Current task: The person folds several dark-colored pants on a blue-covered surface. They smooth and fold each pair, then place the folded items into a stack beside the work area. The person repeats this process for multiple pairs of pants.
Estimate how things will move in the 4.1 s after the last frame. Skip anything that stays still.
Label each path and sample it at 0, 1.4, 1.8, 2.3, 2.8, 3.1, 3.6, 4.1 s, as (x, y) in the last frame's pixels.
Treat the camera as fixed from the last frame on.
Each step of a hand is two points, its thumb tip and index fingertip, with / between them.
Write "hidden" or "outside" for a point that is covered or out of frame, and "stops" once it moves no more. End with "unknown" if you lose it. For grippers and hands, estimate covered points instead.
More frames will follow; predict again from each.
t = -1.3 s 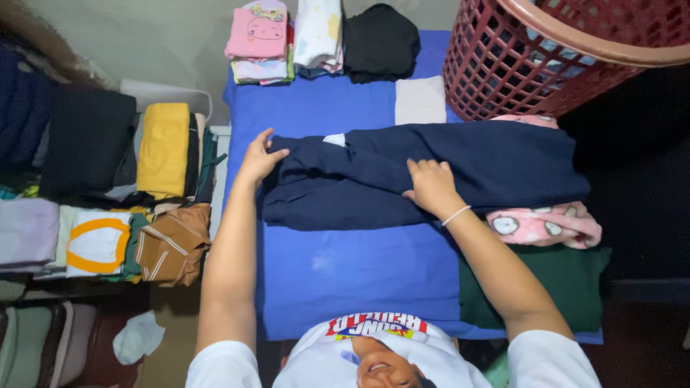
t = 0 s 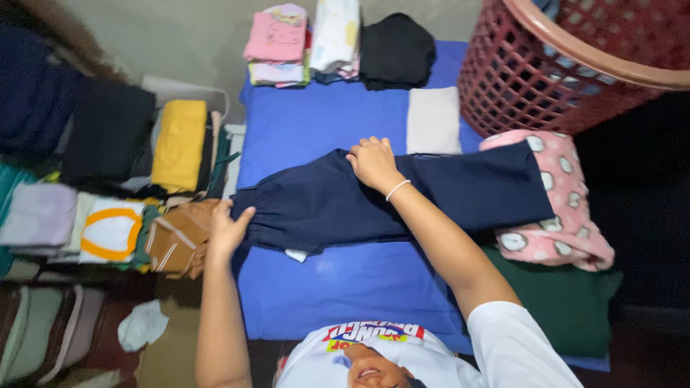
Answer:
navy pants with white tag: (377, 203) (305, 198) (318, 192) (335, 194) (332, 195) (336, 194) (322, 197) (288, 195)
left hand: (255, 208)/(235, 201) (181, 195)/(161, 194) (184, 200)/(163, 198) (248, 232)/(253, 226) (278, 185)/(278, 172) (278, 141)/(269, 140) (378, 201)/(376, 167) (318, 170)/(338, 161)
right hand: (350, 158)/(354, 156) (382, 141)/(385, 127) (423, 185)/(452, 169) (454, 170)/(464, 169) (439, 177)/(460, 185) (440, 175)/(461, 183) (436, 187)/(455, 160) (341, 191)/(344, 146)

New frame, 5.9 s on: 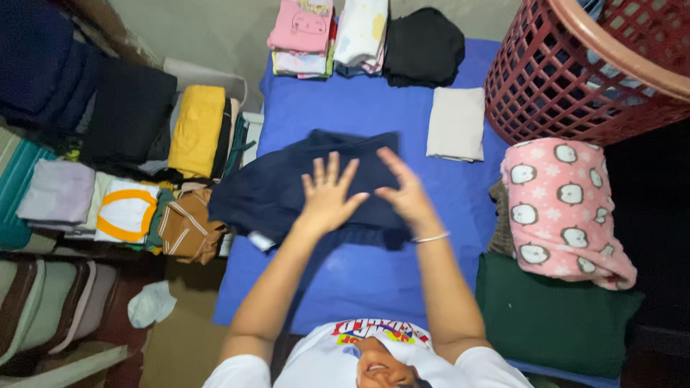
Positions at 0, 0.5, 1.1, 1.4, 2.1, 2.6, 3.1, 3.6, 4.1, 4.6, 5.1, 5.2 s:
navy pants with white tag: (304, 189) (355, 194) (335, 191) (329, 192) (358, 205) (331, 183) (337, 192) (335, 195) (336, 208) (339, 195) (313, 190) (291, 186)
left hand: (364, 198)/(353, 162) (404, 186)/(401, 163) (348, 180)/(328, 148) (385, 205)/(373, 174) (341, 167)/(361, 164) (314, 176)/(307, 153) (354, 223)/(335, 177) (350, 236)/(355, 203) (354, 256)/(366, 240) (352, 252)/(355, 233) (281, 218)/(259, 199) (262, 235)/(254, 218)
right hand: (375, 194)/(384, 153) (418, 201)/(428, 152) (351, 196)/(356, 167) (349, 201)/(357, 170) (369, 224)/(383, 172) (306, 246)/(303, 212) (352, 153)/(354, 140) (350, 150)/(352, 143) (316, 190)/(306, 163) (370, 175)/(387, 162) (318, 194)/(318, 179) (298, 195)/(298, 178)

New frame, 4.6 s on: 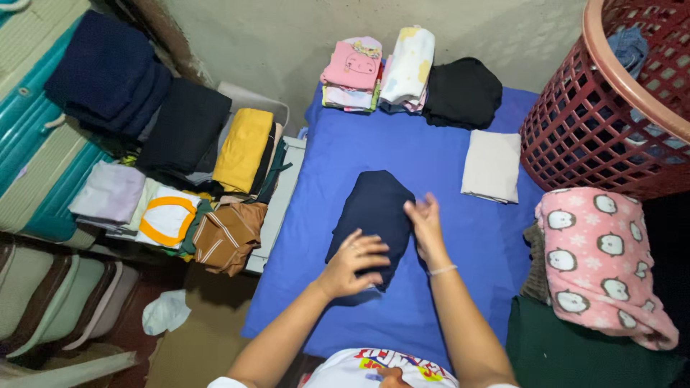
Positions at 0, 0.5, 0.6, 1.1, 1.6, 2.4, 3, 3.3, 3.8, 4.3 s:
navy pants with white tag: (373, 221) (343, 217) (318, 210) (176, 235) (120, 209) (81, 24) (30, 20) (64, 50) (68, 52) (89, 51)
left hand: (384, 280)/(389, 261) (317, 238)/(296, 216) (297, 253)/(288, 235) (200, 269)/(204, 258) (135, 246)/(148, 242) (111, 47)/(116, 48) (23, 28)/(36, 26) (62, 76)/(75, 80) (67, 78)/(9, 67) (126, 68)/(85, 36)
right hand: (404, 205)/(420, 193) (356, 218)/(356, 204) (338, 217)/(338, 201) (248, 248)/(249, 234) (267, 235)/(268, 227) (265, 228)/(268, 219) (266, 228)/(268, 219) stops

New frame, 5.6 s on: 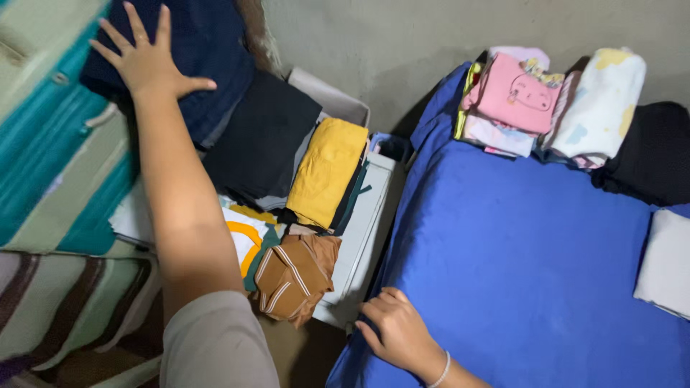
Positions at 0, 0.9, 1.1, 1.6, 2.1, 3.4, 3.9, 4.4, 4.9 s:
dark navy pants: hidden hidden hidden hidden hidden outside outside (642, 300) (530, 318)
left hand: (209, 88)/(163, 6) (391, 301)/(377, 253) (450, 339)/(448, 283) (535, 333)/(549, 295) (517, 337)/(518, 303) (524, 341)/(525, 305) (526, 342)/(527, 306) (525, 321)/(514, 278) (434, 245)/(447, 237)
right hand: (360, 324)/(363, 311) (352, 334)/(354, 308) (377, 384)/(371, 345) outside outside outside unknown

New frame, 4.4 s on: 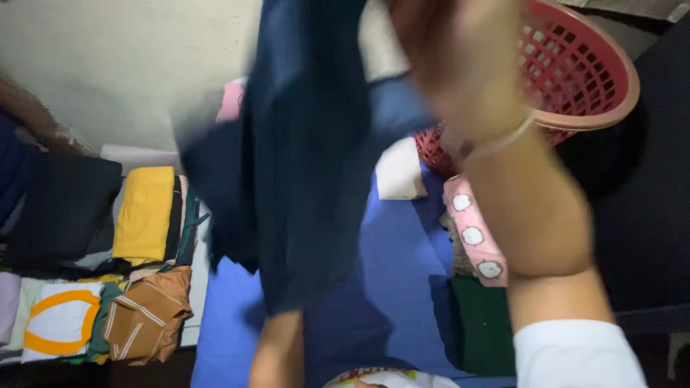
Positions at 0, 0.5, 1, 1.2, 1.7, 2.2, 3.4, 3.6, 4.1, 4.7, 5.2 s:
dark navy pants: (381, 178) (333, 226) (332, 222) (332, 218) (339, 226) (332, 219) (350, 331) (359, 174) (336, 209) (325, 232) (321, 226)
left hand: (313, 226)/(312, 206) (263, 214)/(277, 206) (277, 217)/(278, 207) (279, 222)/(277, 212) (324, 309)/(294, 267) (302, 248)/(301, 233) (280, 306)/(296, 286) (248, 138)/(250, 124) (252, 260)/(265, 239) (235, 286)/(240, 268) (310, 329)/(300, 295)

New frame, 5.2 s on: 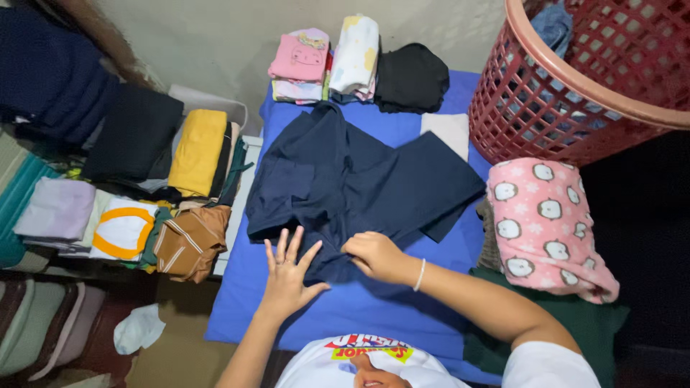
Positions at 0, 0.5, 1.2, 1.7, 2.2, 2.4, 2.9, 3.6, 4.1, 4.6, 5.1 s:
dark navy pants: (350, 189) (297, 249) (339, 185) (369, 184) (350, 204) (342, 197) (333, 199) (336, 221) (393, 174) (370, 184) (359, 199)
left hand: (325, 285)/(320, 250) (169, 325)/(174, 320) (258, 266)/(269, 251) (333, 305)/(358, 288) (331, 200)/(339, 202) (335, 177)/(343, 175) (334, 173)/(341, 167) (350, 166)/(356, 155) (175, 182)/(173, 167) (322, 200)/(306, 165) (319, 207)/(320, 203)
right hand: (350, 264)/(346, 256) (389, 236)/(370, 224) (449, 132)/(435, 108) (323, 229)/(334, 207) (300, 273)/(299, 262) (334, 220)/(332, 201) (330, 249)/(320, 241) (354, 212)/(342, 204) (497, 121)/(500, 122) (411, 149)/(425, 160) (413, 154)/(408, 167)

